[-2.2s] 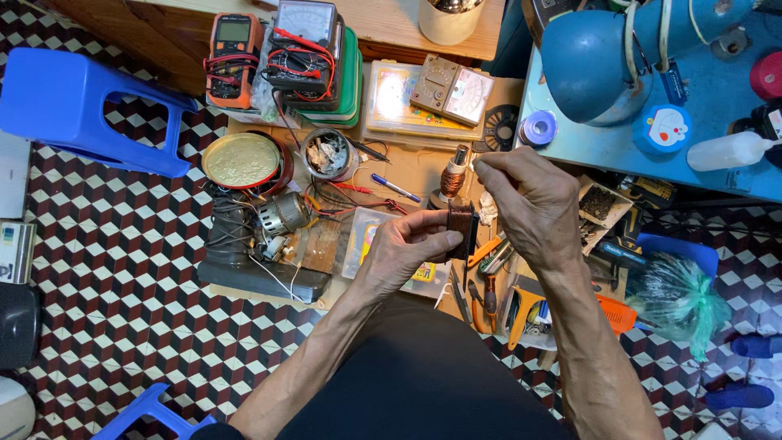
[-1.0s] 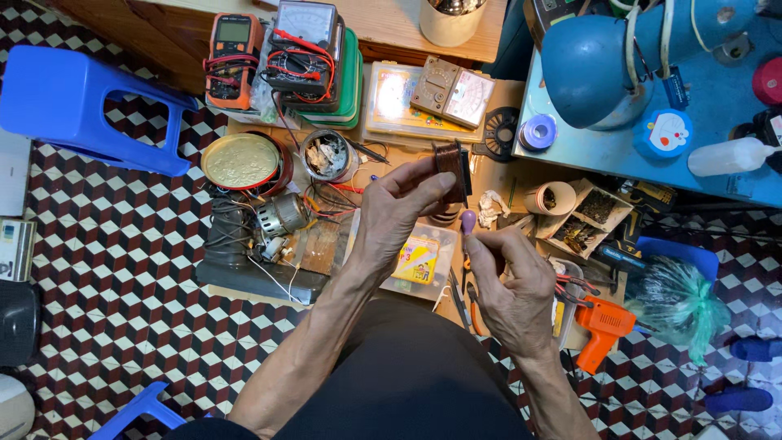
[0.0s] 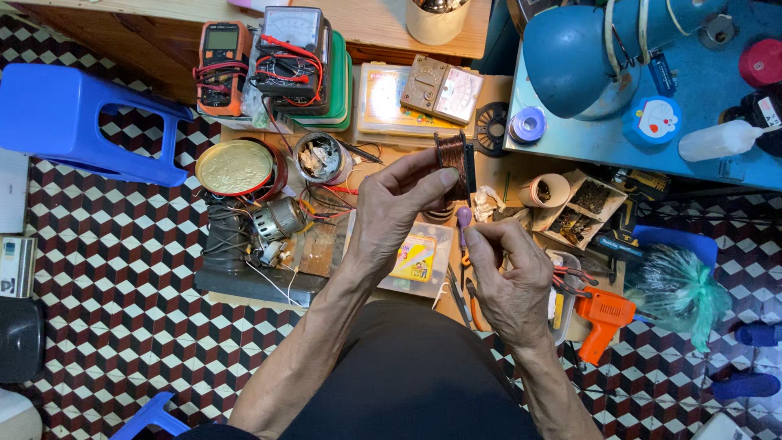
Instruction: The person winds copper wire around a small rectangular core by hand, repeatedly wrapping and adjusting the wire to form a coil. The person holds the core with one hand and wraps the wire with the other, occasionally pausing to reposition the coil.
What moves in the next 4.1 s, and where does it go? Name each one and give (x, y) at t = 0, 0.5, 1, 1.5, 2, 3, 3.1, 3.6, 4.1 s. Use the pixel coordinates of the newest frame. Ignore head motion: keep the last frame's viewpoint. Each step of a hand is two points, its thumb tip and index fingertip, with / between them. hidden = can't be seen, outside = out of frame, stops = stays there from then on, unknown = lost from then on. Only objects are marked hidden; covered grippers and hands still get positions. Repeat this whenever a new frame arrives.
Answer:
black rectangular core wound with copper wire: (455, 166) (465, 201) (462, 235) (464, 235) (465, 236) (464, 239) (463, 241) (459, 236) (466, 194)
left hand: (448, 178)/(450, 154) (453, 206)/(463, 187) (451, 250)/(453, 222) (454, 248)/(455, 223) (454, 247)/(459, 221) (453, 246)/(459, 223) (454, 249)/(458, 226) (451, 241)/(453, 221) (457, 199)/(461, 183)
right hand: (468, 234)/(472, 237) (471, 204)/(463, 200) (477, 159)/(482, 158) (482, 163)/(486, 164) (486, 163)/(491, 164) (482, 162)/(484, 164) (479, 164)/(482, 166) (477, 180)/(483, 180) (475, 226)/(479, 223)

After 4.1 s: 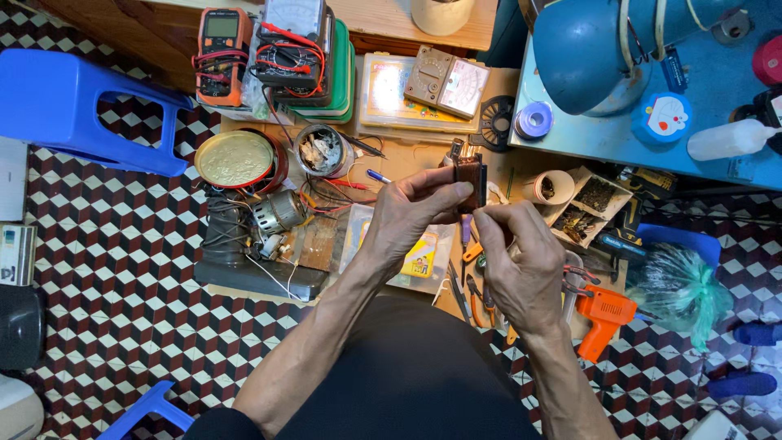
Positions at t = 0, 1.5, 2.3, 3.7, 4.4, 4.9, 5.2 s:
black rectangular core wound with copper wire: (469, 186) (478, 163) (462, 214) (465, 212) (465, 211) (474, 198) (480, 183)
left hand: (460, 191)/(464, 175) (464, 173)/(472, 152) (448, 223)/(442, 190) (463, 231)/(453, 193) (467, 235)/(458, 197) (469, 219)/(468, 183) (477, 200)/(481, 165)
right hand: (479, 219)/(483, 216) (480, 222)/(481, 223) (468, 161)/(470, 156) (482, 185)/(487, 180) (489, 200)/(494, 199) (501, 208)/(505, 208) (501, 201)/(506, 188)

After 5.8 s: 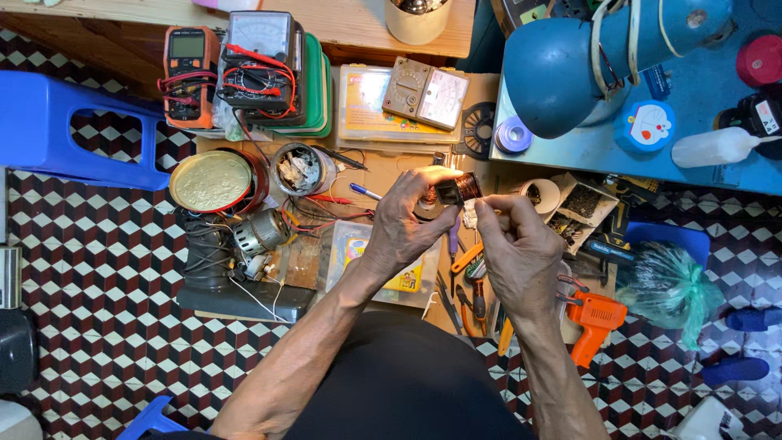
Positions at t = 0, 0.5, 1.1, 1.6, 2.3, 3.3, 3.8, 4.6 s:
black rectangular core wound with copper wire: (457, 189) (460, 191) (464, 188) (464, 189) (464, 196) (455, 253) (452, 240) (450, 234)
left hand: (458, 210)/(455, 175) (458, 206)/(458, 177) (458, 191)/(461, 166) (452, 193)/(454, 162) (452, 201)/(456, 168) (440, 258)/(453, 224) (436, 247)/(441, 211) (438, 239)/(441, 206)
right hand: (481, 209)/(484, 208) (480, 203)/(482, 207) (472, 232)/(473, 235) (468, 248)/(470, 250) (465, 245)/(466, 245) (470, 184)/(469, 183) (470, 175)/(475, 175) (465, 191)/(473, 190)

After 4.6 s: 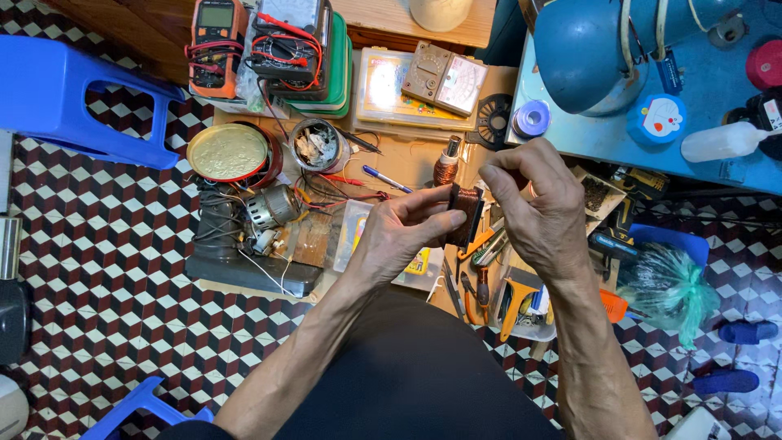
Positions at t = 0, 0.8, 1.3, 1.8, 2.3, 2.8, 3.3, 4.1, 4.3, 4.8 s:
black rectangular core wound with copper wire: (464, 215) (464, 162) (466, 162) (463, 162) (464, 163) (473, 197) (462, 222) (457, 212) (453, 206) (457, 167)
left hand: (454, 218)/(456, 189) (455, 168)/(446, 142) (454, 168)/(447, 140) (452, 168)/(445, 140) (453, 169)/(446, 141) (456, 194)/(462, 169) (449, 227)/(447, 195) (447, 218)/(446, 187) (444, 210)/(444, 182) (446, 169)/(449, 150)
right hand: (485, 170)/(492, 170) (475, 224)/(474, 220) (473, 221)/(473, 219) (470, 223)/(471, 221) (466, 222)/(468, 220) (477, 198)/(469, 192) (486, 156)/(487, 148) (477, 164)/(478, 158) (473, 184)/(477, 180) (462, 228)/(466, 224)

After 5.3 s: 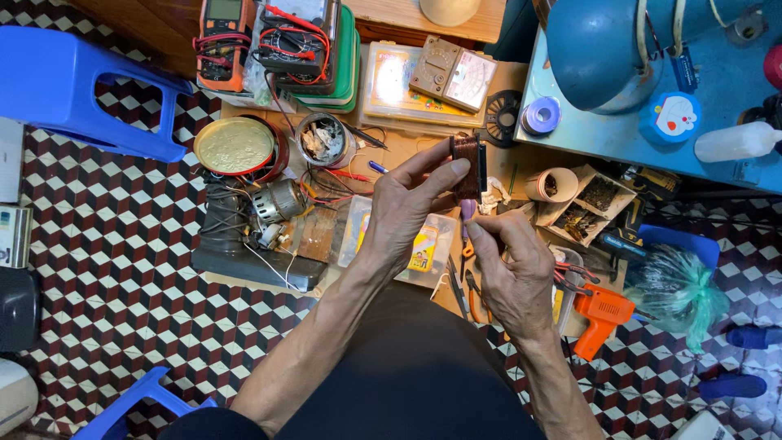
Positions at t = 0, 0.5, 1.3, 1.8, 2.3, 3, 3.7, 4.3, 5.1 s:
black rectangular core wound with copper wire: (468, 166) (469, 169) (469, 171) (466, 171) (465, 177) (457, 212) (451, 181) (468, 161) (472, 172)
left hand: (457, 167)/(460, 145) (457, 171)/(460, 146) (459, 172)/(460, 147) (456, 172)/(457, 147) (455, 178)/(461, 155) (442, 215)/(450, 185) (448, 187)/(441, 154) (457, 163)/(460, 142) (459, 175)/(466, 148)
right hand: (469, 229)/(474, 224) (469, 230)/(473, 225) (470, 230)/(472, 226) (468, 231)/(470, 229) (465, 223)/(465, 221) (469, 160)/(463, 147) (471, 189)/(477, 184) (468, 223)/(470, 219) (471, 218)/(472, 212)

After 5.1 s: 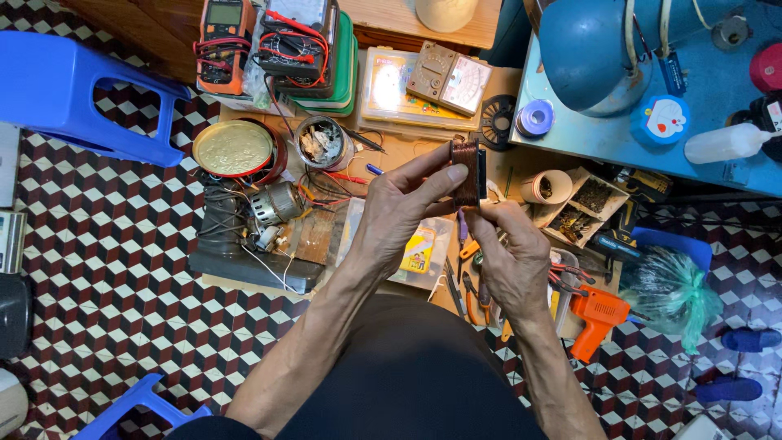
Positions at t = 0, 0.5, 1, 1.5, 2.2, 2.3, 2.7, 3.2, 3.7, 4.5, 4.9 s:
black rectangular core wound with copper wire: (468, 174) (454, 211) (455, 204) (456, 195) (464, 152) (464, 153) (463, 154) (460, 154) (457, 157) (452, 220) (452, 213)
left hand: (455, 176)/(461, 150) (441, 212)/(448, 184) (443, 207)/(444, 176) (451, 204)/(445, 168) (448, 155)/(451, 129) (451, 155)/(454, 131) (450, 156)/(455, 133) (448, 159)/(452, 131) (448, 159)/(449, 132) (440, 221)/(445, 193) (438, 218)/(440, 188)
right hand: (467, 219)/(468, 213) (466, 162)/(465, 153) (471, 167)/(474, 154) (475, 174)/(481, 167) (469, 222)/(471, 218) (470, 224)/(470, 220) (465, 227)/(465, 223) (466, 231)/(464, 227) (464, 228)/(463, 223) (464, 171)/(464, 165) (466, 170)/(469, 164)

